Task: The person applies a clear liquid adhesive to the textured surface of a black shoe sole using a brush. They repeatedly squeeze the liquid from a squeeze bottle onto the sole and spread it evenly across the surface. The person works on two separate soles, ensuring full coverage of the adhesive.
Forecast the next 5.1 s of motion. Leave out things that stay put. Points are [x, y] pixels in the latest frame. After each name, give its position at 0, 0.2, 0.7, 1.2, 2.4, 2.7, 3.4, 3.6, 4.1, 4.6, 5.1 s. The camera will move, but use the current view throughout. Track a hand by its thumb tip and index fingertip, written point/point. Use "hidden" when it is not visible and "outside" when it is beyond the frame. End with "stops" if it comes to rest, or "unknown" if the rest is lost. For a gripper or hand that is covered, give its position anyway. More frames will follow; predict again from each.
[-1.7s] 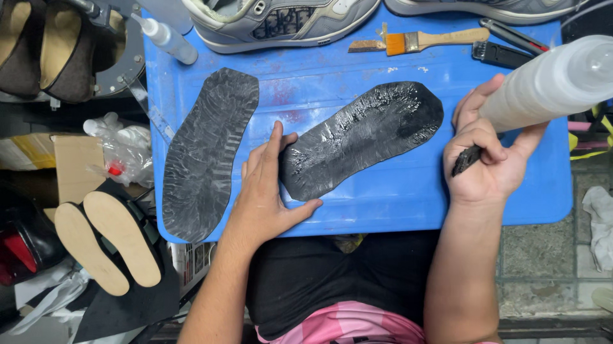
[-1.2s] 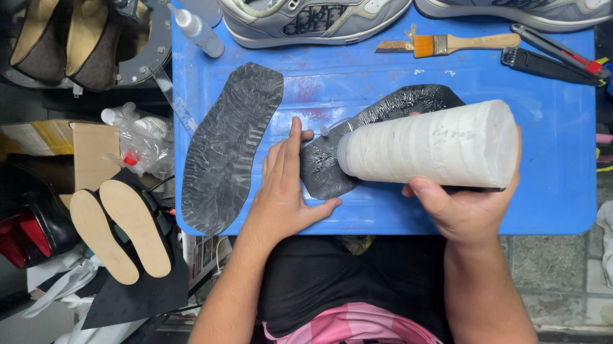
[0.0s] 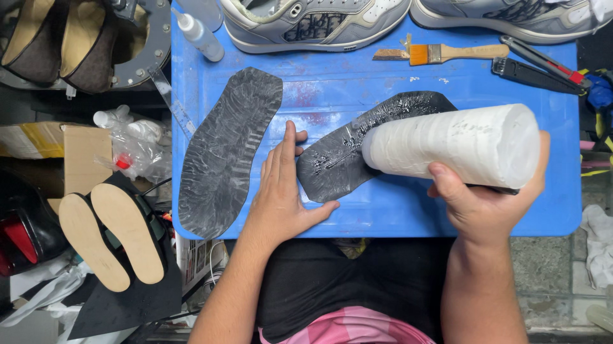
black textured shoe sole: [364, 141] [374, 143] [376, 143] [380, 144] stops
large translucent squeeze bottle: [450, 146] [486, 140] [543, 123] [558, 105] [586, 107] stops
black glue brush: [498, 189] [524, 185] [530, 171] [504, 177] [480, 157] [441, 147] [370, 164] [449, 130] [394, 166] [381, 199] [444, 149]
right hand: [433, 165]/[494, 137] [463, 159]/[534, 131] [561, 141]/[549, 125] [588, 125]/[532, 106] [517, 140]/[477, 129] [432, 147]/[432, 128] [365, 164]/[369, 151] [429, 125]/[434, 114] [386, 166]/[389, 153] [368, 196]/[371, 179] [431, 143]/[438, 131]

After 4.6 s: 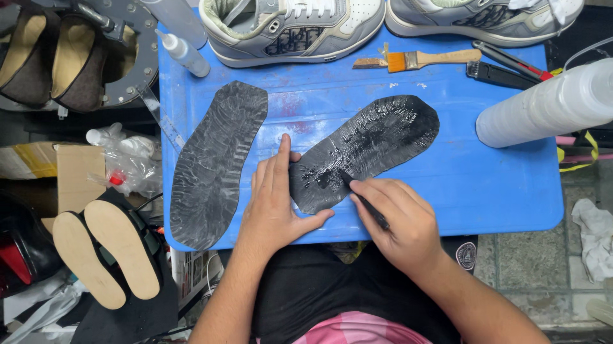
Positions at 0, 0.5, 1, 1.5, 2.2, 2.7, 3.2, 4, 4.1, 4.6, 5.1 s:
black glue brush: [366, 203] [423, 153] [449, 130] [405, 140] [469, 124] [421, 153] [378, 169] [352, 184] [344, 215] [438, 132] [402, 171]
left hand: [330, 217]/[282, 135] [331, 218]/[285, 135] [332, 216]/[285, 135] [331, 217]/[284, 135] [332, 218]/[288, 137] [329, 217]/[290, 139] [332, 216]/[293, 139] stops
right hand: [354, 200]/[356, 184] [411, 148]/[416, 136] [433, 127]/[439, 119] [394, 130]/[396, 117] [450, 115]/[462, 117] [413, 147]/[418, 137] [373, 163]/[375, 154] [357, 193]/[348, 173] [336, 208]/[333, 191] [427, 131]/[431, 123] [396, 166]/[398, 152]

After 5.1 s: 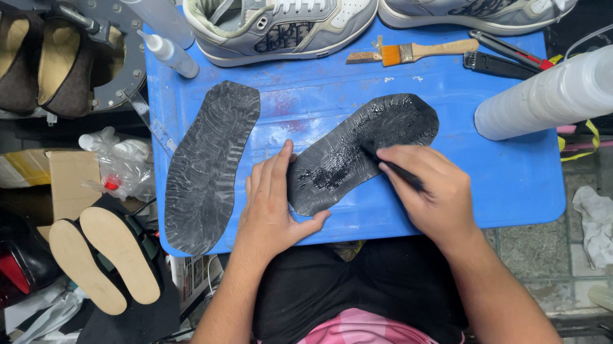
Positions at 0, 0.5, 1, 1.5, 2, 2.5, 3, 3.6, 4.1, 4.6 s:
black textured shoe sole: [362, 151] [374, 150] [416, 181] outside outside [595, 86] [566, 83] [572, 76] stops
black textured shoe sole: [210, 167] [210, 167] [210, 167] [210, 167] [210, 167] [210, 167] [210, 167] [210, 167] [210, 167] [265, 159]
black glue brush: [395, 170] [562, 249] [476, 268] [582, 339] outside outside [612, 175] [602, 260] [473, 212] [398, 205]
left hand: [327, 218]/[286, 142] [360, 201]/[315, 121] [393, 228]/[355, 139] [611, 337]/[567, 212] outside/[585, 207] [477, 298]/[448, 240] [438, 277]/[427, 235] [355, 226]/[351, 195] [287, 226]/[218, 175] [259, 231]/[179, 168]
right hand: [388, 165]/[390, 151] [584, 239]/[572, 235] [451, 259]/[438, 244] outside/[563, 293] outside outside/[592, 86] [566, 112]/[593, 106] outside [541, 196]/[474, 198] [419, 173]/[403, 183]

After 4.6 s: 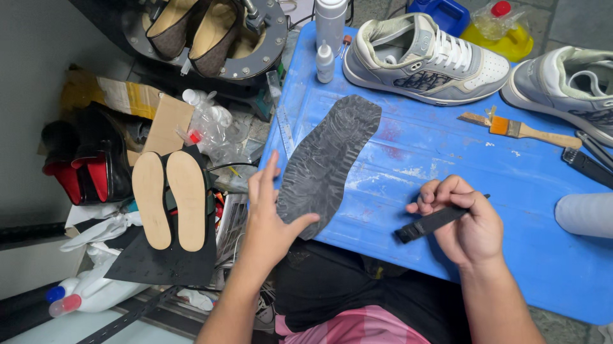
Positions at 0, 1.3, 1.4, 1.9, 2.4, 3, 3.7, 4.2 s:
black textured shoe sole: [327, 164] [400, 198] [396, 198] [401, 199] [404, 202] [397, 206] [394, 209] [389, 207]
large translucent squeeze bottle: [589, 216] [589, 216] [589, 216] [589, 216] [589, 216] [589, 216] [556, 169] [527, 129]
black glue brush: [439, 220] [451, 222] [447, 221] [455, 223] [468, 224] [499, 237] [500, 224] [479, 172]
left hand: [318, 219]/[271, 154] [397, 166]/[397, 132] [398, 173]/[396, 131] [401, 170]/[385, 115] [363, 146]/[371, 122] [391, 171]/[393, 141] [382, 158]/[393, 142] [359, 134]/[388, 142]
right hand: [460, 195]/[445, 201] [415, 209]/[423, 190] [418, 199]/[423, 188] [429, 196]/[426, 182] [441, 202]/[439, 194] [604, 223]/[517, 175] [604, 179]/[549, 157] [513, 146]/[539, 104]

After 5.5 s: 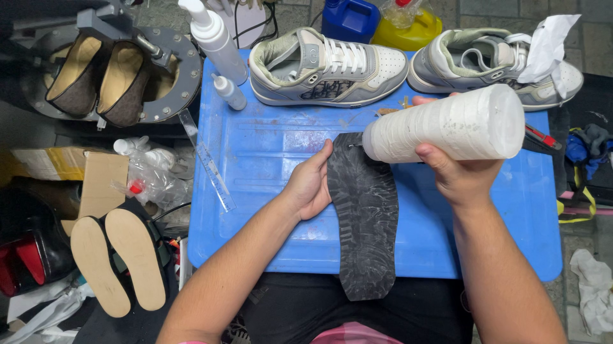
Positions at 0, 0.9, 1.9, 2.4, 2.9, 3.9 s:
large translucent squeeze bottle: [445, 127] [491, 188] [501, 220] [477, 174] [529, 149] [527, 151]
black glue brush: hidden hidden [460, 261] [454, 233] [483, 204] [399, 132]
left hand: [328, 141]/[359, 149] [326, 140]/[360, 149] [327, 139]/[360, 147] [351, 169]/[360, 145] [356, 181]/[361, 143] [348, 180]/[356, 144]
right hand: [416, 145]/[453, 103] [460, 207]/[498, 160] [517, 241]/[497, 193] [520, 170]/[466, 162] [531, 161]/[474, 148] [390, 147]/[394, 133]

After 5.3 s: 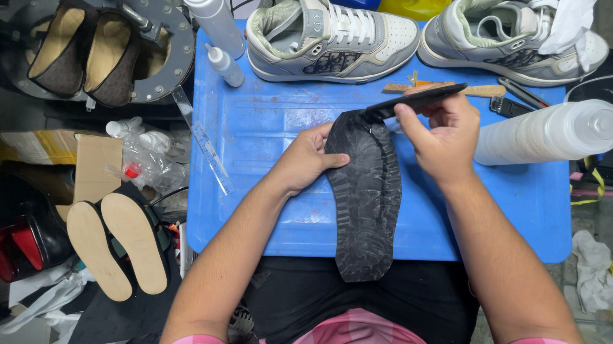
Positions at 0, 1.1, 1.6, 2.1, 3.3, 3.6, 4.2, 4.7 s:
black textured shoe sole: [365, 195] [367, 192] [366, 189] [367, 190] [368, 185] [368, 183] [368, 182] [367, 176]
black glue brush: [412, 100] [428, 109] [451, 129] [440, 150] [450, 176] [439, 185] [461, 184] [445, 194]
left hand: [349, 159]/[358, 126] [349, 156]/[358, 130] [347, 154]/[355, 130] [348, 154]/[357, 130] [348, 152]/[354, 124] [347, 151]/[353, 123] [347, 149]/[352, 120] [344, 144]/[348, 117]
right hand: [403, 109]/[416, 95] [417, 117]/[430, 108] [435, 131]/[451, 126] [430, 150]/[445, 148] [439, 176]/[452, 178] [430, 186]/[439, 186] [449, 181]/[459, 184] [435, 192]/[444, 195]

